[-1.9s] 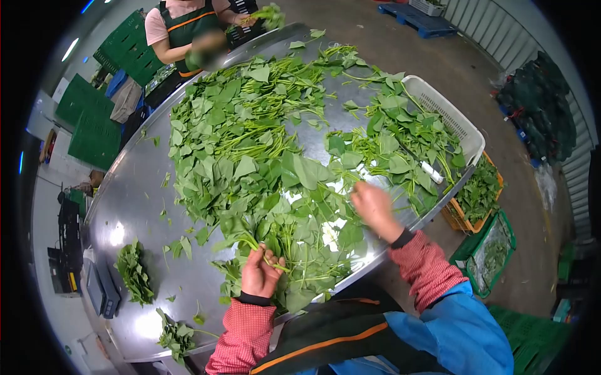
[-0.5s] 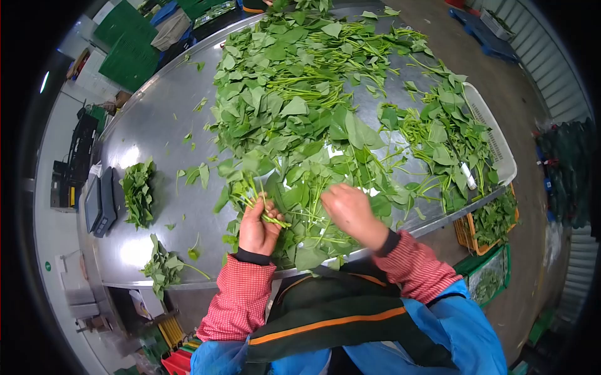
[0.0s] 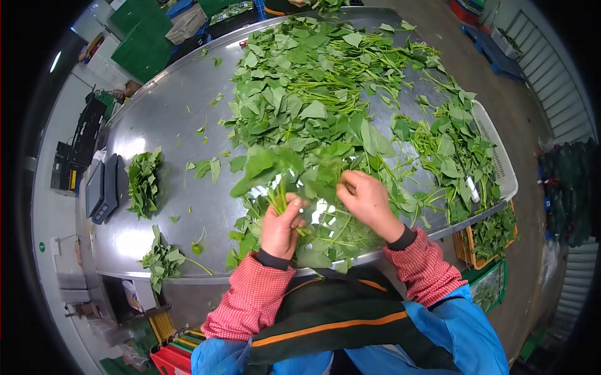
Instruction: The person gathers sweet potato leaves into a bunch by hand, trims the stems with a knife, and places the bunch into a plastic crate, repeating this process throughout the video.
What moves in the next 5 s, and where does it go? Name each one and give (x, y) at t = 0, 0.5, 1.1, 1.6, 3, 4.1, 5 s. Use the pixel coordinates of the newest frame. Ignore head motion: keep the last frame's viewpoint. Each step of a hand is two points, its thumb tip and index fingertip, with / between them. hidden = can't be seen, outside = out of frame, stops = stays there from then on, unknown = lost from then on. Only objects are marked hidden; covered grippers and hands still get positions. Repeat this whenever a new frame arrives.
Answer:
small bunch of sweet potato leaves: (270, 178) (285, 172) (235, 186) (192, 223) (133, 207) hidden hidden
small loose bunch of sweet potato leaves: (162, 260) (162, 260) (162, 260) (162, 260) (140, 217) hidden hidden
knife with white handle: (469, 181) (469, 181) (469, 181) hidden hidden (469, 179) (501, 188)
heap of loose leaf scraps: (333, 220) (333, 220) (333, 220) (333, 220) hidden (352, 201) (511, 151)
left hand: (297, 201)/(296, 198) (298, 182)/(304, 184) (248, 190)/(253, 185) (204, 226)/(211, 226) (147, 265)/(147, 261) (317, 240)/(305, 205) (484, 176)/(486, 153)
right hand: (342, 188)/(346, 186) (311, 219)/(322, 205) (274, 208)/(281, 213) (183, 254)/(174, 227) (138, 215)/(129, 201) (475, 188)/(478, 185) (504, 189)/(505, 183)

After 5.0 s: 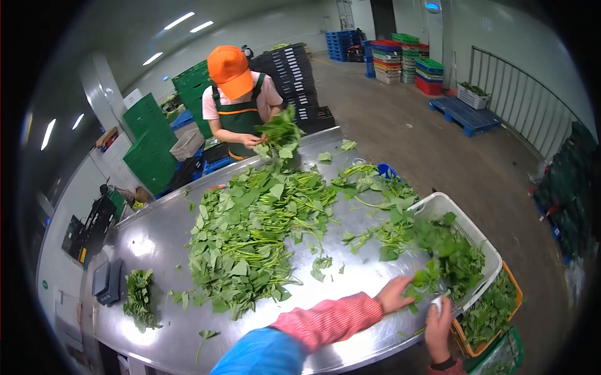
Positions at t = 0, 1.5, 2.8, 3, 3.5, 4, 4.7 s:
knife with white handle: (437, 305) (317, 305) hidden hidden (355, 314) (353, 309) (350, 300)
large bunch of sweet potato leaves: hidden (234, 250) (257, 272) (234, 313) (260, 331) (286, 341) (272, 316)
left hand: (411, 300)/(413, 274) (273, 316)/(273, 308) (254, 321)/(253, 303) (258, 321)/(265, 307) (267, 319)/(270, 316) (295, 331)/(297, 326) (258, 288)/(267, 290)
right hand: (433, 310)/(438, 300) (260, 263)/(262, 252) (271, 298)/(270, 290) (266, 329)/(262, 317) (360, 315)/(360, 313) (306, 322)/(305, 320) (343, 306)/(352, 291)

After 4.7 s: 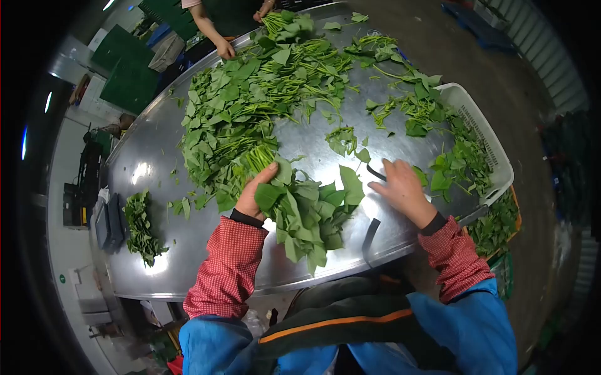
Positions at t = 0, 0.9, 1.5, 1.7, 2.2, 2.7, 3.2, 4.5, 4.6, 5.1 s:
knife with white handle: (381, 177) (394, 200) stops
large bunch of sweet potato leaves: (296, 202) (288, 197) (256, 211) (253, 218) (226, 243) (224, 253) (245, 256) (254, 243) (259, 250) (264, 256)
left hand: (275, 166)/(286, 167) (307, 229)/(271, 197) (265, 236)/(263, 219) (258, 237)/(260, 224) (241, 272)/(235, 229) (246, 283)/(238, 239) (262, 290)/(254, 245) (273, 272)/(259, 242) (276, 275)/(265, 243) (275, 283)/(271, 256)
right hand: (377, 185)/(386, 167) (297, 222)/(286, 209) (319, 221)/(323, 210) (291, 194)/(297, 176) (279, 176)/(285, 175) (300, 190)/(292, 208) (279, 207)/(284, 213) (308, 178)/(306, 184) (285, 195)/(285, 194) (263, 210)/(268, 207)

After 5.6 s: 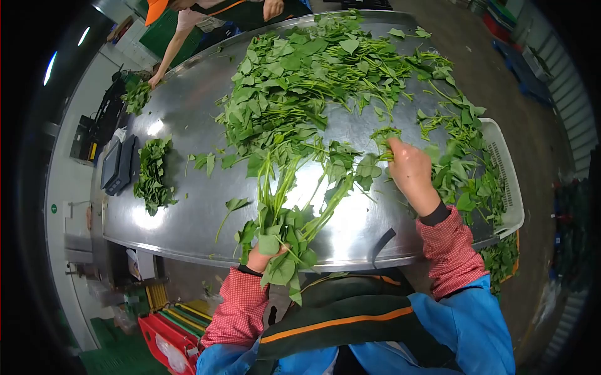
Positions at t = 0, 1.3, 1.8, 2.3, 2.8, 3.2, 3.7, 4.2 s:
large bunch of sweet potato leaves: (282, 220) (273, 212) (318, 216) (344, 169) (313, 205) (309, 209) (357, 168) (314, 141)
left hand: (291, 250)/(290, 229) (290, 231)/(285, 214) (310, 243)/(310, 223) (280, 224)/(283, 199) (289, 237)/(290, 211) (287, 210)/(289, 204) (269, 211)/(273, 207) (273, 207)/(299, 210)
right hand: (389, 156)/(391, 141) (366, 151)/(370, 145) (301, 177)/(300, 174) (328, 150)/(333, 142) (277, 188)/(286, 178) (276, 190)/(281, 182) (313, 180)/(306, 163) (291, 188)/(290, 173)

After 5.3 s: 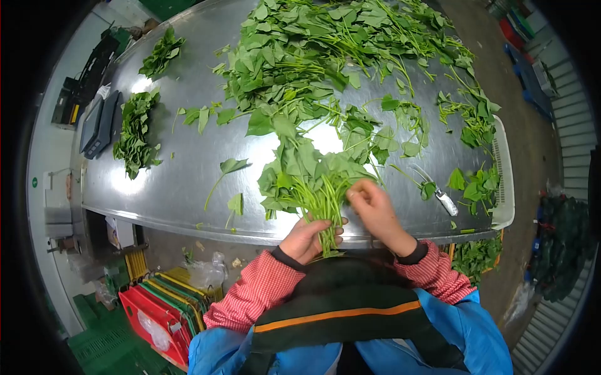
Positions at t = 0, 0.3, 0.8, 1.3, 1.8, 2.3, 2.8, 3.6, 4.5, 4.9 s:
large bunch of sweet potato leaves: (313, 183) (303, 177) (303, 180) (304, 180) (298, 178) (300, 180) (309, 177) (304, 180) (338, 160) (345, 163)
left hand: (328, 220)/(336, 210) (321, 218)/(331, 202) (314, 209)/(329, 201) (318, 211)/(327, 205) (308, 209)/(319, 208) (324, 211)/(326, 206) (335, 216)/(334, 207) (332, 210)/(332, 206) (351, 211)/(352, 207) (353, 215)/(344, 200)
right hand: (347, 194)/(350, 199) (324, 206)/(333, 204) (326, 230)/(332, 225) (331, 210)/(343, 204) (337, 199)/(344, 192) (354, 229)/(355, 227) (330, 201)/(342, 197) (386, 185)/(382, 184) (313, 195)/(317, 189) (294, 178)/(295, 177)

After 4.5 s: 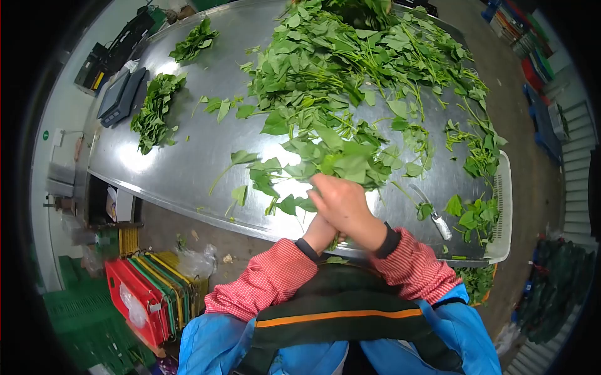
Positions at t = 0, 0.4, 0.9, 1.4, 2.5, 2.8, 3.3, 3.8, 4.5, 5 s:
large bunch of sweet potato leaves: (343, 169) (350, 173) (308, 176) (280, 146) (145, 144) stops
long-stemmed bunch of sweet potato leaves: hidden hidden hidden hidden hidden hidden (350, 56) (367, 66) (364, 67) (373, 47)
left hand: (347, 217)/(349, 214) (348, 221)/(343, 207) (320, 204)/(328, 200) (285, 197)/(281, 189) (124, 162)/(126, 147) (129, 169)/(130, 153) (199, 169)/(202, 159) (281, 180)/(282, 175) (313, 182)/(315, 174) (317, 175)/(318, 171)
right hand: (313, 193)/(319, 188) (299, 179)/(300, 178) (336, 205)/(338, 209) (316, 229)/(326, 226) (187, 188)/(197, 187) (246, 143)/(254, 144) (369, 77)/(380, 69) (392, 80)/(395, 81) (378, 91)/(390, 85) (396, 70)/(402, 62)

